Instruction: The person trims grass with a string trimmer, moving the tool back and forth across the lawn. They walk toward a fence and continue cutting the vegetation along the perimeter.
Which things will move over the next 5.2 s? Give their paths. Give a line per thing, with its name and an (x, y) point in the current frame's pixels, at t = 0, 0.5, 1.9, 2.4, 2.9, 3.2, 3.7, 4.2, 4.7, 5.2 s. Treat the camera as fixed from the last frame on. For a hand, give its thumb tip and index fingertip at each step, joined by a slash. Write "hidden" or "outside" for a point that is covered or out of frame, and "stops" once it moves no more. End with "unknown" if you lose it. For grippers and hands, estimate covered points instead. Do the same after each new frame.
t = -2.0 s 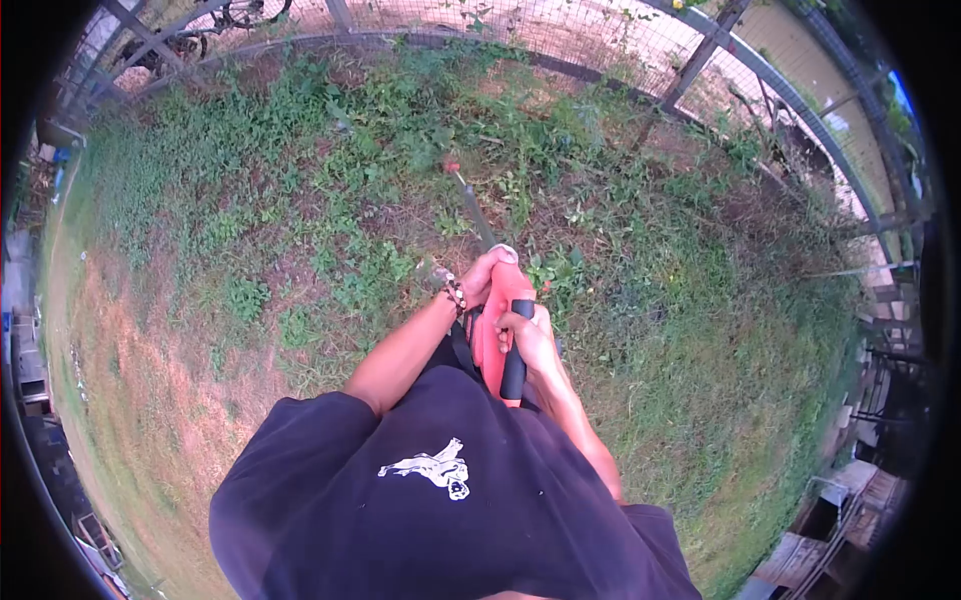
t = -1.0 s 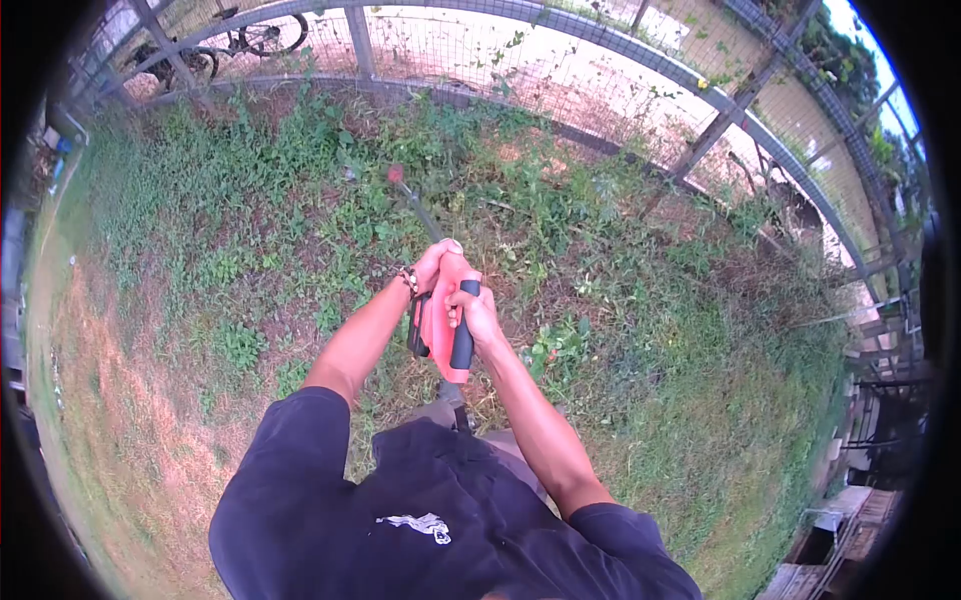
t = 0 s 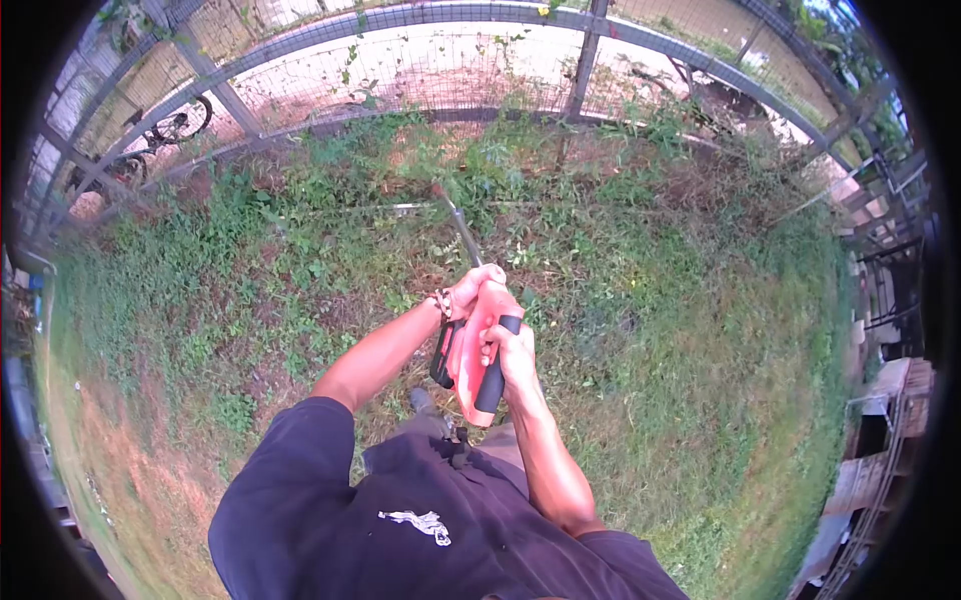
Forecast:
orange cordless string trimmer: (490, 285) (572, 289) (594, 269) (462, 271) (292, 282) (217, 363) (202, 465) (155, 450) (210, 442) (131, 369)
left hand: (498, 276)/(502, 279) (578, 288)/(577, 290) (597, 263)/(601, 273) (465, 259)/(473, 268) (298, 273)/(314, 281) (227, 353)/(241, 355) (199, 465)/(214, 467) (150, 453)/(176, 459) (117, 437)/(130, 440) (97, 440)/(101, 430)
right hand: (486, 333)/(487, 326) (560, 340)/(559, 345) (581, 314)/(582, 313) (461, 319)/(462, 318) (303, 329)/(305, 329) (221, 415)/(225, 409) (204, 455)/(227, 465) (202, 402)/(229, 424) (182, 372)/(181, 374) (170, 333)/(167, 337)

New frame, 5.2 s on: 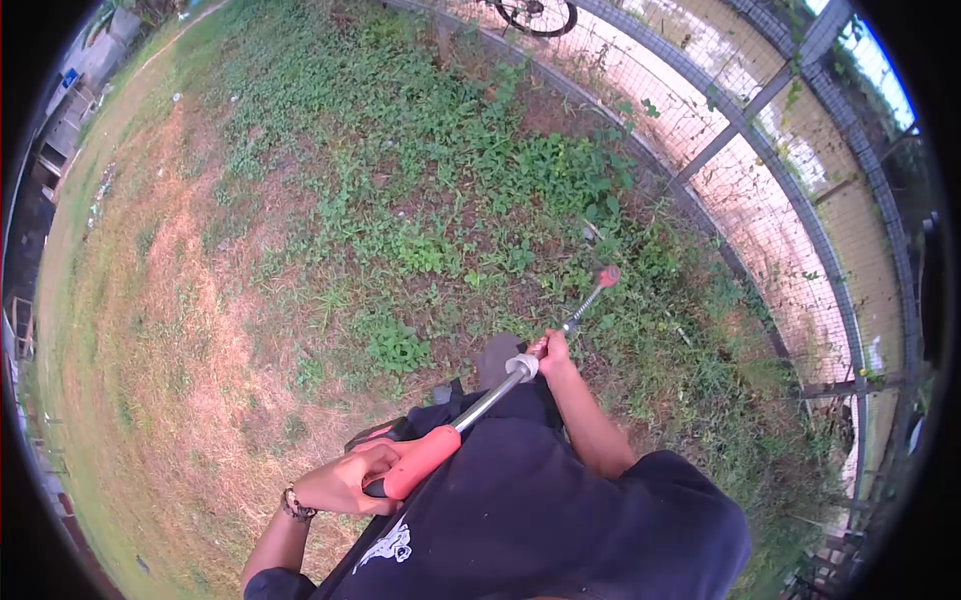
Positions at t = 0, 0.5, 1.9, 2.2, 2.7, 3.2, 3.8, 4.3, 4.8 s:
orange cordless string trimmer: (514, 375) (563, 266) (584, 211) (559, 179) (516, 167) (402, 183) (261, 177) (252, 157) (240, 154)
left hand: (397, 508)/(400, 473) (485, 275)/(498, 259) (564, 196)/(557, 194) (563, 187)/(548, 184) (517, 177)/(507, 176) (312, 186)/(324, 186) (228, 200)/(224, 197) (178, 146)/(186, 147) (177, 129)/(185, 131)
right hand: (546, 329)/(547, 338) (576, 273)/(577, 277) (590, 222)/(590, 224) (551, 186)/(550, 186) (514, 172)/(512, 173) (436, 201)/(435, 200) (277, 183)/(278, 183) (282, 181)/(281, 182) (271, 180)/(271, 182)

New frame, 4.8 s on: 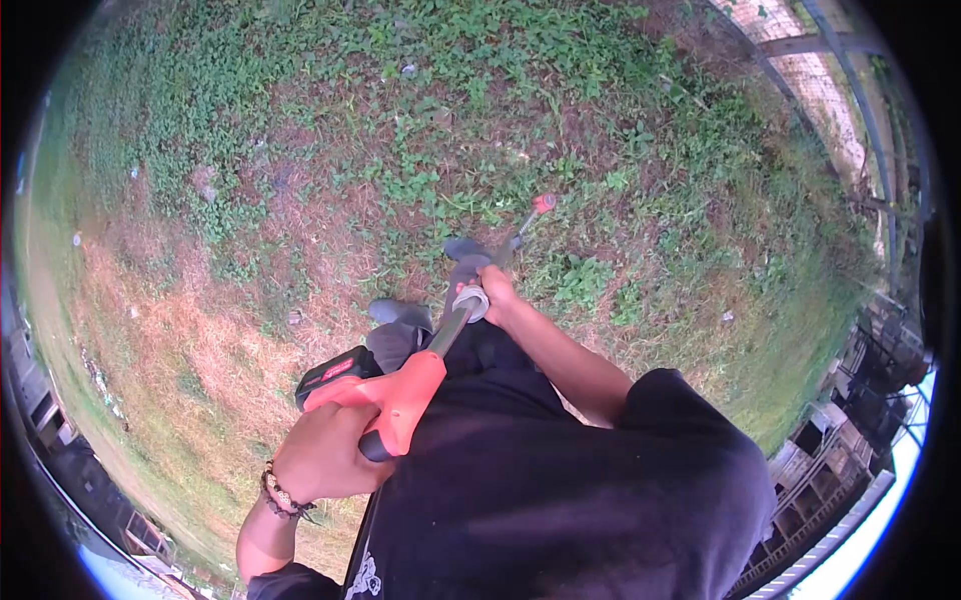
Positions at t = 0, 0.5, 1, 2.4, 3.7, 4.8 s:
orange cordless string trimmer: (467, 307) (277, 367) (279, 381) (251, 47) outside outside
left hand: (391, 461)/(381, 429) (244, 502)/(232, 486) (212, 480)/(209, 456) (153, 101)/(161, 99) outside outside
right hand: (477, 270)/(474, 271) (298, 314)/(298, 315) (313, 335)/(315, 335) (308, 43)/(305, 43) outside outside

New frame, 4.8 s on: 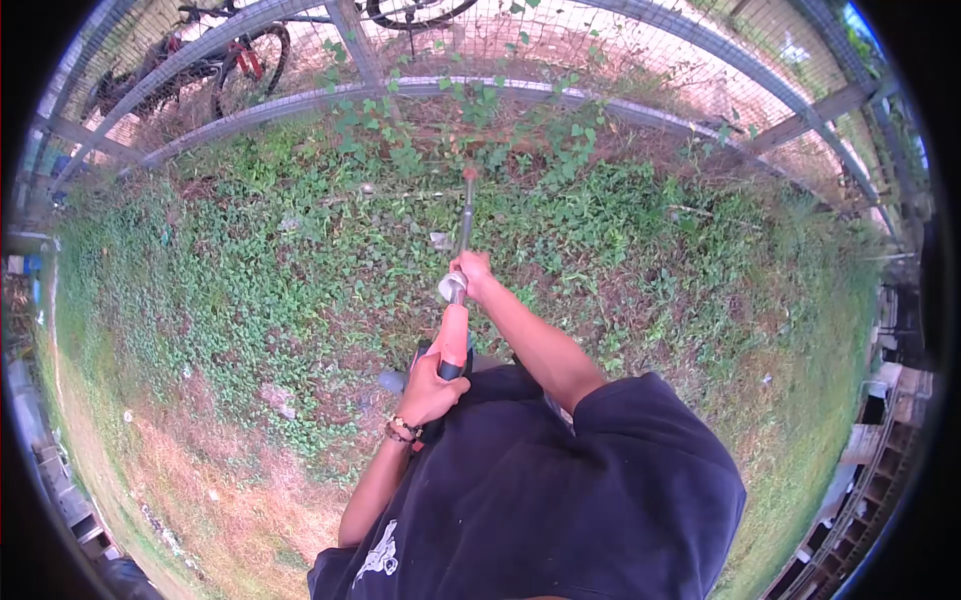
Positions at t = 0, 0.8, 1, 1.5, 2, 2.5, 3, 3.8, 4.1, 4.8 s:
orange cordless string trimmer: (456, 292) (522, 349) (505, 385) (487, 402) (414, 396) (277, 432) (227, 472) (153, 431) (146, 426) (128, 411)
left hand: (463, 380)/(460, 373) (517, 435)/(516, 433) (530, 469)/(528, 466) (506, 488)/(500, 480) (397, 495)/(396, 465) (301, 494)/(298, 489) (222, 531)/(225, 527) (144, 467)/(148, 468) (132, 467)/(135, 461) (115, 450)/(117, 444)
right hand: (456, 259)/(453, 261) (519, 314)/(519, 313) (491, 345)/(491, 345) (479, 351)/(479, 354) (425, 344)/(430, 347) (274, 399)/(277, 400) (240, 438)/(242, 437) (168, 415)/(167, 414) (164, 409)/(162, 408) (145, 391)/(143, 392)

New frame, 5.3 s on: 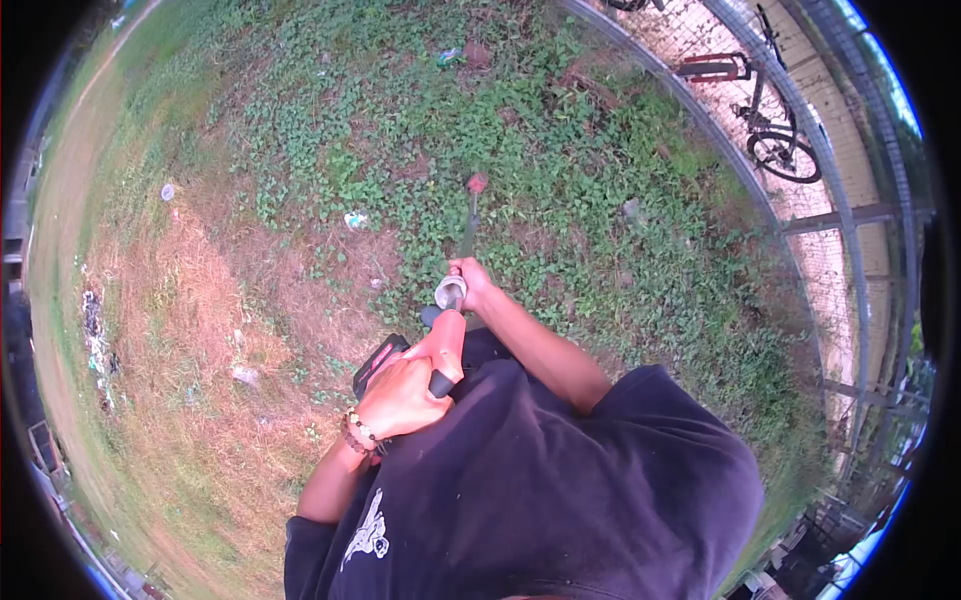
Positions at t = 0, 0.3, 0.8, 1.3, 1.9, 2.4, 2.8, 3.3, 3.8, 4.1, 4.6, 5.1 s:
orange cordless string trimmer: (452, 297) (488, 286) (472, 211) (523, 207) (554, 170) (525, 113) (565, 132) (542, 113) (478, 54) (468, 44) (424, 27) (347, 35)
left hand: (439, 399)/(431, 379) (430, 357)/(430, 344) (482, 288)/(459, 280) (512, 255)/(511, 239) (546, 194)/(541, 193) (554, 148)/(545, 140) (572, 160)/(567, 158) (542, 134)/(536, 131) (487, 57)/(485, 54) (446, 33)/(451, 34) (382, 19)/(382, 23) (322, 38)/(312, 47)
right hand: (450, 259)/(456, 265) (499, 263)/(497, 264) (462, 194)/(468, 198) (518, 197)/(522, 199) (546, 166)/(546, 168) (516, 107)/(511, 107) (558, 133)/(557, 132) (535, 114)/(535, 116) (476, 62)/(475, 63) (477, 61)/(476, 60) (442, 44)/(443, 43) (355, 46)/(357, 47)

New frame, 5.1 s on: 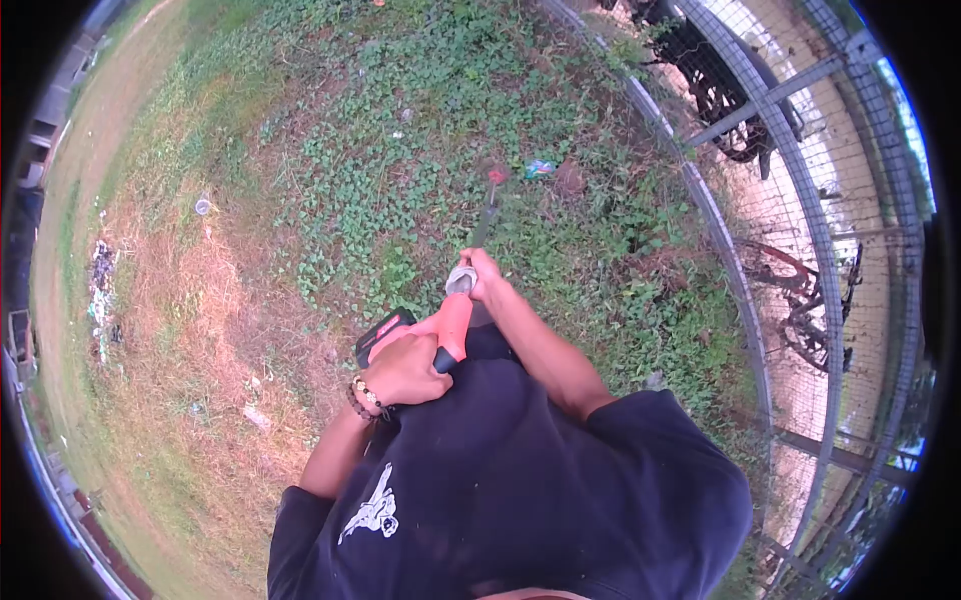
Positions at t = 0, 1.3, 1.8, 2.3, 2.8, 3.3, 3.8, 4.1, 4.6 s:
orange cordless string trimmer: (461, 283) (336, 93) (300, 70) (282, 35) (283, 13) outside outside outside outside
left hand: (442, 377)/(424, 364) (298, 115)/(289, 120) (234, 65)/(235, 72) (241, 42)/(236, 49) (237, 12)/(234, 17) outside outside outside outside
right hand: (460, 249)/(463, 255) (353, 95)/(355, 96) (330, 83)/(332, 87) (307, 42)/(306, 42) (309, 21)/(310, 27) outside outside outside outside

